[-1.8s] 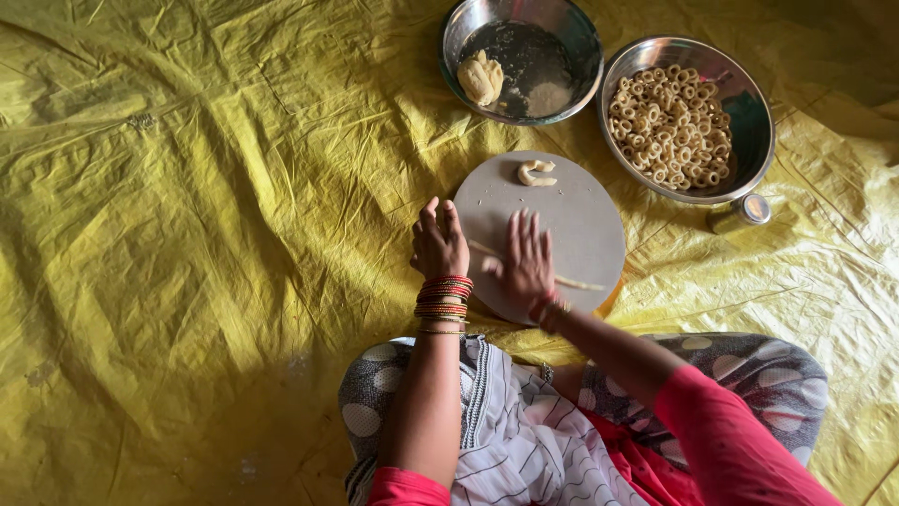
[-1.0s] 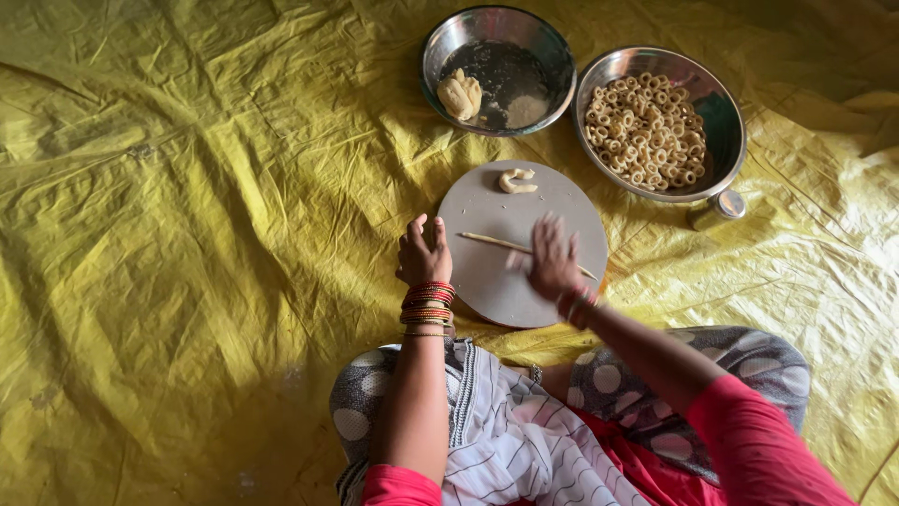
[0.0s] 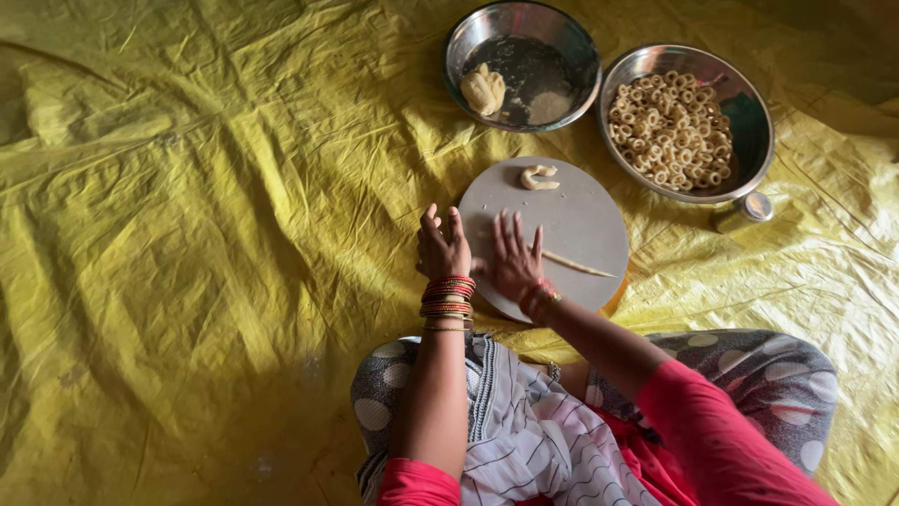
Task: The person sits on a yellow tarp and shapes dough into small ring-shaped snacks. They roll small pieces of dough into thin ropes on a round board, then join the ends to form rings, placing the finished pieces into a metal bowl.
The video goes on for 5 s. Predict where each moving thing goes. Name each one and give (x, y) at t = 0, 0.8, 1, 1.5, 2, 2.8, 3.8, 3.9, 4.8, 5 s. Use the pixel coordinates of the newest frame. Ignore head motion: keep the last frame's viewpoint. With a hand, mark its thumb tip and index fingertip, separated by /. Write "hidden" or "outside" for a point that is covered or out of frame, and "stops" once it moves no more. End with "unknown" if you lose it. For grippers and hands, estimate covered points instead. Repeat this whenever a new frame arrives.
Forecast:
long thin dough rope: (544, 254) (540, 253) (534, 265) (537, 252) (542, 252) (537, 278) (548, 262) (542, 278) (545, 253) (547, 252)
left hand: (453, 209)/(432, 206) (420, 208)/(403, 204) (423, 207)/(401, 203) (424, 210)/(401, 206) (425, 210)/(405, 206) (425, 206)/(408, 202) stops
right hand: (473, 261)/(499, 214) (463, 261)/(490, 215) (465, 290)/(481, 239) (460, 273)/(482, 222) (459, 253)/(484, 212) (474, 282)/(497, 229) (477, 278)/(499, 228) (474, 305)/(490, 249) (498, 276)/(520, 225) (494, 279)/(520, 231)

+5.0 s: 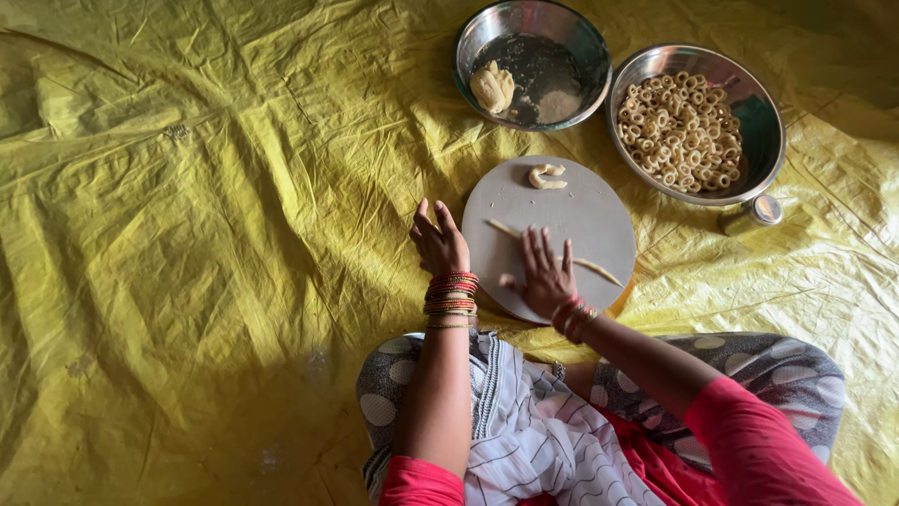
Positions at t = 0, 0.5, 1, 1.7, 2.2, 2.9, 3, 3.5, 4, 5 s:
long thin dough rope: (555, 252) (550, 263) (552, 258) (560, 246) (558, 252) (560, 259) (559, 259) (562, 255) (566, 249) (572, 240)
right hand: (502, 277)/(528, 230) (512, 285)/(541, 235) (511, 290)/(532, 242) (522, 260)/(551, 217) (518, 285)/(546, 240) (547, 275)/(584, 228) (540, 297)/(569, 248) (537, 301)/(568, 254) (546, 288)/(578, 243) (569, 269)/(603, 229)

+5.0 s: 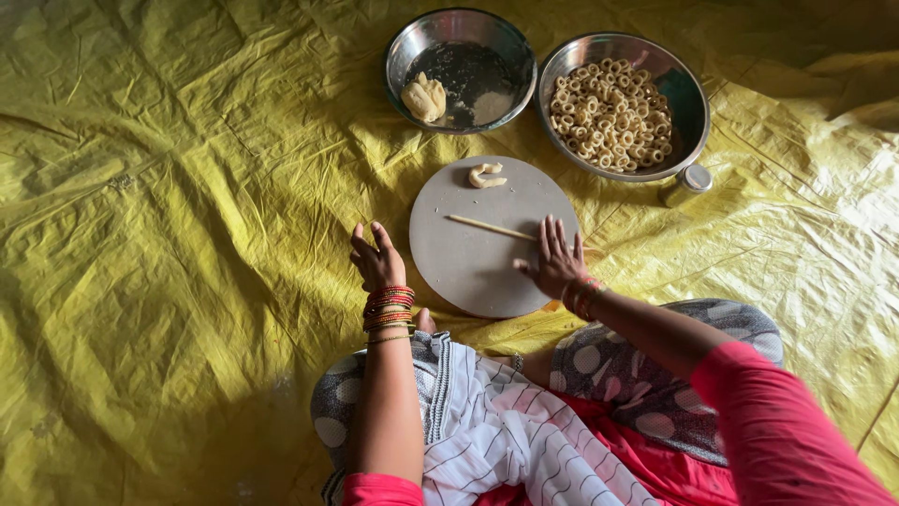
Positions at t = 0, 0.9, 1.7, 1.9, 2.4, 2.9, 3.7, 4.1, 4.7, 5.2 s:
long thin dough rope: (517, 233) (523, 230) (524, 228) (524, 228) (513, 234) (523, 234) (536, 266) (529, 275) (525, 277) (517, 265)
left hand: (373, 224)/(356, 225) (377, 225)/(362, 226) (396, 231)/(378, 230) (415, 240)/(406, 238) (452, 230)/(450, 217) (467, 225)/(464, 225) (509, 287)/(513, 279) (505, 284)/(507, 280) (488, 256)/(482, 247) (488, 254)/(479, 245)
right hand: (515, 263)/(543, 219) (532, 247)/(565, 213) (583, 212)/(604, 193) (588, 224)/(601, 216) (550, 236)/(557, 219) (553, 224)/(556, 212) (525, 269)/(516, 255) (518, 281)/(507, 272) (503, 293)/(495, 278) (508, 267)/(500, 257)

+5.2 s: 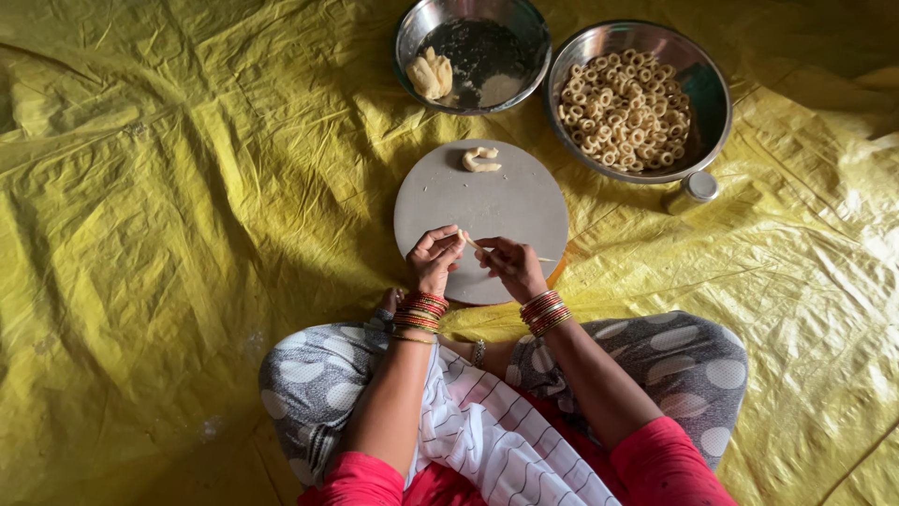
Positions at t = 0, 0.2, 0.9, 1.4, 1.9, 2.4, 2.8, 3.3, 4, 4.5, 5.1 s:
left hand: (461, 240)/(456, 230) (464, 242)/(459, 232) (472, 244)/(472, 224) (469, 251)/(480, 225) (461, 248)/(460, 217) (468, 247)/(455, 224) (474, 250)/(463, 227) (470, 249)/(471, 229) (459, 253)/(460, 249) (458, 252)/(462, 249) (463, 252)/(464, 235)
right hand: (481, 256)/(478, 245) (478, 258)/(479, 249) (479, 254)/(476, 249) (482, 253)/(476, 253) (484, 253)/(478, 250) (496, 243)/(503, 221) (497, 242)/(493, 226) (491, 246)/(480, 241) (596, 184)/(606, 170) (499, 217)/(507, 210) (469, 246)/(462, 237)

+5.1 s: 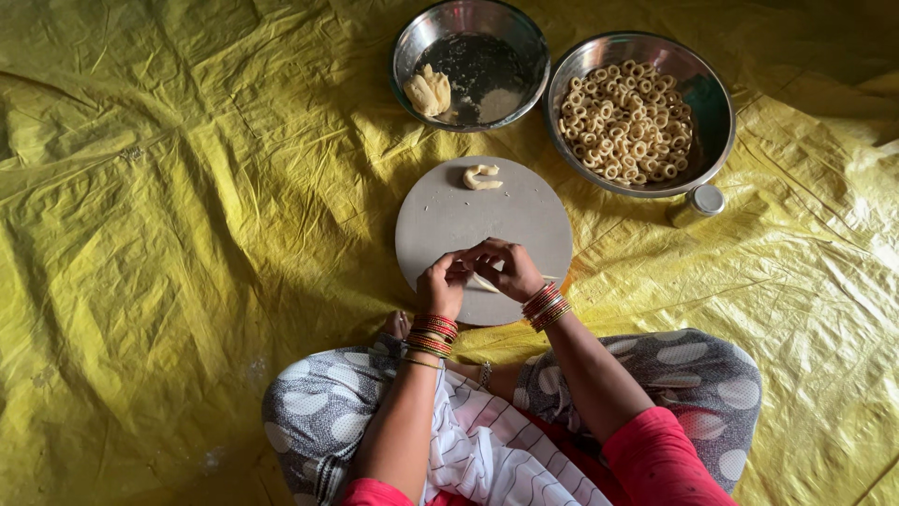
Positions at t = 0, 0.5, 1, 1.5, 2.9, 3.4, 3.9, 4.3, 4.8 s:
long thin dough rope: (490, 287) (506, 276) (510, 280) (502, 276) (501, 279) (504, 276) (507, 255) stops
left hand: (467, 270)/(468, 252) (463, 264)/(458, 260) (475, 272)/(475, 265) (454, 257)/(454, 243) (463, 279)/(472, 255) (455, 273)/(459, 254) (470, 278)/(463, 257) stops

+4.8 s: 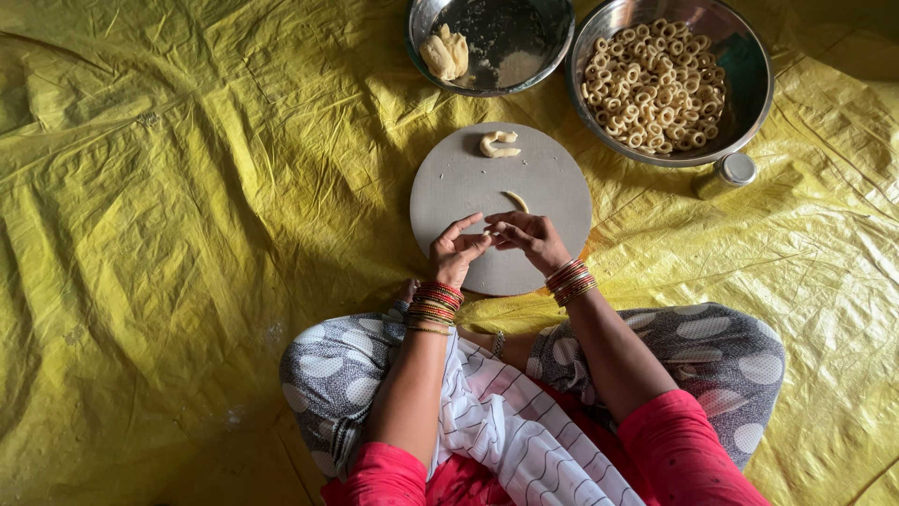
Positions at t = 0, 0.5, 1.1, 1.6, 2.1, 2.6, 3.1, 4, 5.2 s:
small dough ring: (489, 232) (486, 233) (482, 234) (484, 234) (478, 243) (477, 247) (477, 247) (481, 238) (484, 238)
left hand: (487, 239)/(480, 217) (481, 234)/(477, 214) (476, 233)/(478, 214) (479, 234)/(475, 216) (473, 232)/(469, 220) (462, 242)/(459, 232) (479, 247)/(475, 243) (481, 238)/(481, 236) (476, 237)/(473, 228)
right hand: (501, 225)/(489, 219) (499, 228)/(486, 223) (499, 231)/(487, 227) (497, 235)/(489, 228) (496, 236)/(492, 232) (487, 248)/(479, 237) (488, 243)/(483, 234) (489, 239)/(485, 233) (496, 232)/(491, 226)

